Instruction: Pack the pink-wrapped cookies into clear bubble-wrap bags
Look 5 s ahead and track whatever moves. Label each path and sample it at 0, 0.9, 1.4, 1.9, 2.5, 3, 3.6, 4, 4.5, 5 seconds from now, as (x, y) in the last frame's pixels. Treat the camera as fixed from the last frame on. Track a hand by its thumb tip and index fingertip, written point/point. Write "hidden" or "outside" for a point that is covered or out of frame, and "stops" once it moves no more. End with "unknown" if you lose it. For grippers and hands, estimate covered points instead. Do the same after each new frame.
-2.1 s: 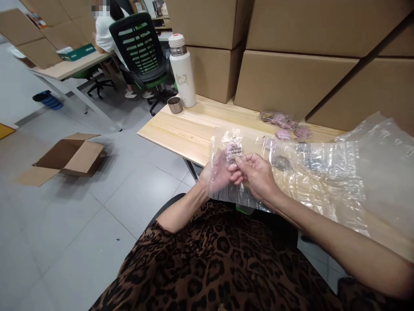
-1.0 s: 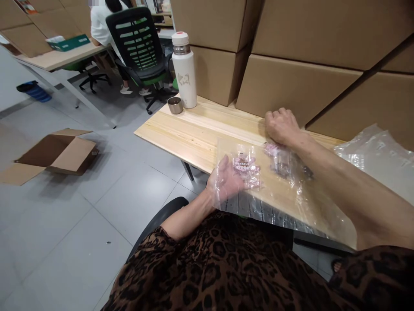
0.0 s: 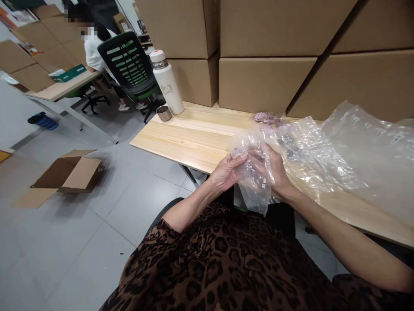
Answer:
clear bubble-wrap bag: (278, 162) (279, 154) (275, 164) (268, 153) (271, 172) (264, 163) (255, 151) (248, 158) (221, 132) (210, 112)
left hand: (250, 153)/(248, 152) (253, 150)/(262, 153) (265, 156)/(265, 151) (259, 144)/(254, 140) (266, 155)/(265, 151) (278, 155)/(265, 147) (258, 132)/(255, 134) (251, 147)/(251, 152) (232, 133)/(226, 130) (217, 106)/(210, 107)
right hand: (241, 155)/(248, 154) (256, 176)/(254, 150) (260, 174)/(257, 168) (258, 185)/(265, 151) (265, 176)/(257, 157) (259, 176)/(259, 169) (247, 177)/(252, 173) (260, 154)/(260, 147) (238, 140)/(239, 132) (215, 122)/(220, 112)

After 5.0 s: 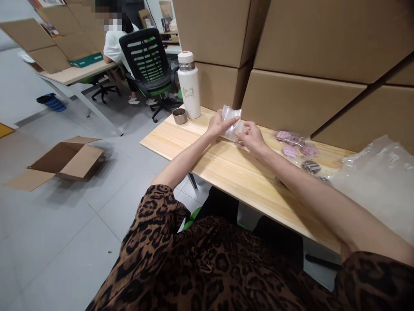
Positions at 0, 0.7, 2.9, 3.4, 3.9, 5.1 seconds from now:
clear bubble-wrap bag: hidden hidden outside outside hidden (243, 166)
left hand: (239, 117)/(230, 116) (233, 117)/(233, 117) (269, 136)/(265, 119) (344, 197)/(337, 181) (372, 182)/(351, 185) (196, 161)/(192, 149)
right hand: (233, 132)/(239, 123) (241, 132)/(236, 131) (380, 239)/(371, 208) (362, 208)/(363, 210) unknown

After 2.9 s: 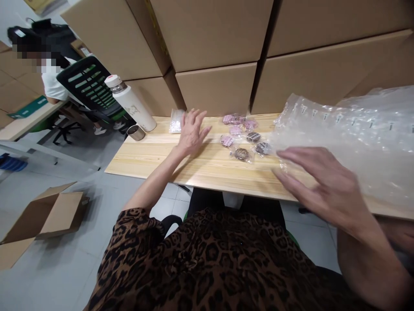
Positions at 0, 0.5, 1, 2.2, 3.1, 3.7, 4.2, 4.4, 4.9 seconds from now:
clear bubble-wrap bag: (343, 147) (341, 151) hidden (194, 161) (190, 161) (190, 162) (191, 163) (193, 163) (213, 158)
brown cookie in clear wrapper: (241, 155) (241, 155) (241, 155) (241, 155) (273, 136) (260, 134) (273, 136) (279, 137) (196, 164)
dark cookie in clear wrapper: (254, 136) (254, 136) (254, 136) (254, 136) (254, 136) (259, 129) (264, 121) (267, 118) (196, 150)
left hand: (211, 126)/(206, 113) (268, 156)/(267, 145) (279, 138)/(278, 144) (157, 172)/(152, 162) (154, 178)/(146, 175) (153, 180)/(146, 179) (156, 182)/(149, 179) (158, 184)/(152, 173) (150, 163)/(175, 162)
right hand: (285, 180)/(276, 159) (290, 158)/(295, 160) unknown

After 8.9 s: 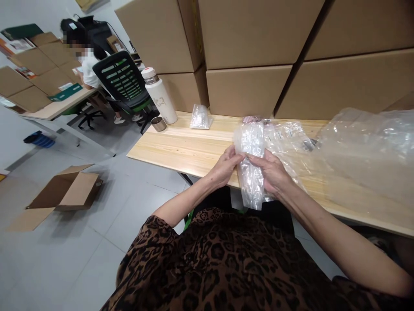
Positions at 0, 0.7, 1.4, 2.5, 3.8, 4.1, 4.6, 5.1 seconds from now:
clear bubble-wrap bag: (262, 162) (264, 152) (270, 159) (258, 134) (223, 117) (220, 120) (214, 121) (219, 121)
left hand: (247, 150)/(245, 146) (249, 141)/(251, 145) (270, 141)/(268, 140) (256, 132)/(245, 131) (218, 114)/(219, 108) (217, 116)/(218, 116) (216, 116)/(214, 111) (216, 114)/(213, 111)
right hand: (244, 153)/(249, 149) (245, 176)/(248, 148) (269, 162)/(271, 153) (267, 141)/(256, 137) (224, 117)/(227, 111) (215, 121)/(217, 125) (218, 122)/(218, 125) (314, 144)/(323, 126)

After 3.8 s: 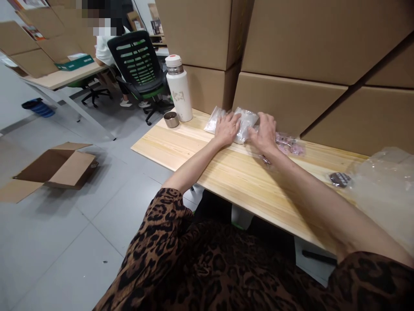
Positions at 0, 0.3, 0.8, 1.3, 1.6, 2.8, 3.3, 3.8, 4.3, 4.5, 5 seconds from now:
clear bubble-wrap bag: (245, 125) (241, 128) (233, 128) (237, 128) (240, 123) stops
clear bubble-wrap bag: hidden hidden hidden outside outside (304, 229) (299, 222) (298, 220) (289, 190) (295, 188) (274, 186)
pink-wrapped cookie: hidden hidden (265, 156) (265, 156) (265, 156) (276, 149) (270, 148) (269, 148) (301, 150) (272, 175) (269, 173)
left hand: (240, 121)/(240, 115) (238, 123)/(237, 123) (236, 123)/(234, 116) (238, 120)/(232, 116) (243, 116)/(235, 106) (243, 220)/(250, 204) (239, 215)/(244, 199) (240, 214)/(247, 198) (241, 187)/(244, 178) (240, 168)/(253, 174) (271, 171)/(264, 168)
right hand: (245, 126)/(251, 119) (236, 128)/(235, 132) (238, 130)/(236, 133) (350, 180)/(362, 161) (346, 207)/(359, 198) (262, 154)/(278, 141) (260, 157)/(269, 142) (259, 156)/(272, 141) (287, 148)/(289, 150) (263, 168)/(266, 172) (261, 170)/(265, 173)

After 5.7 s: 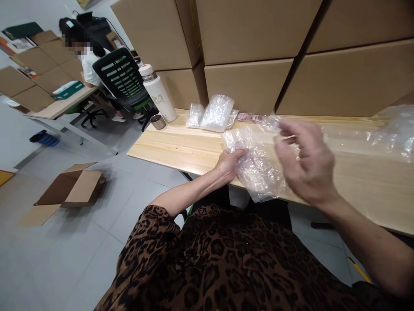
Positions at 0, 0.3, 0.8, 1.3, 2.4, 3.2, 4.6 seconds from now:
clear bubble-wrap bag: (257, 162) (262, 158) (256, 153) (256, 163) (264, 151) (250, 140) (223, 113)
pink-wrapped cookie: (244, 157) (244, 159) (255, 153) hidden hidden hidden hidden
left hand: (250, 150)/(245, 147) (245, 142)/(250, 149) (251, 145)/(254, 147) (256, 146)/(251, 143) (262, 140)/(259, 138) (247, 129)/(241, 128) (222, 111)/(209, 107)
right hand: (269, 144)/(266, 125) (244, 178)/(242, 150) (255, 169)/(247, 142) (260, 169)/(262, 145) (266, 166)/(260, 157) (284, 163)/(291, 171) (219, 108)/(226, 95)

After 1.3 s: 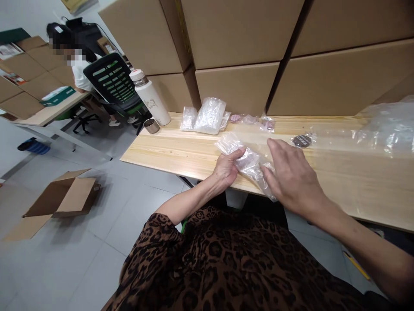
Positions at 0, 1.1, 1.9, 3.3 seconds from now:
clear bubble-wrap bag: (249, 164) (256, 152) (242, 142) (215, 115)
left hand: (248, 148)/(244, 145) (253, 142)/(251, 139) (238, 131)/(232, 130) (214, 114)/(201, 110)
right hand: (253, 170)/(254, 146) (258, 167)/(253, 157) (275, 164)/(283, 171) (210, 111)/(217, 98)

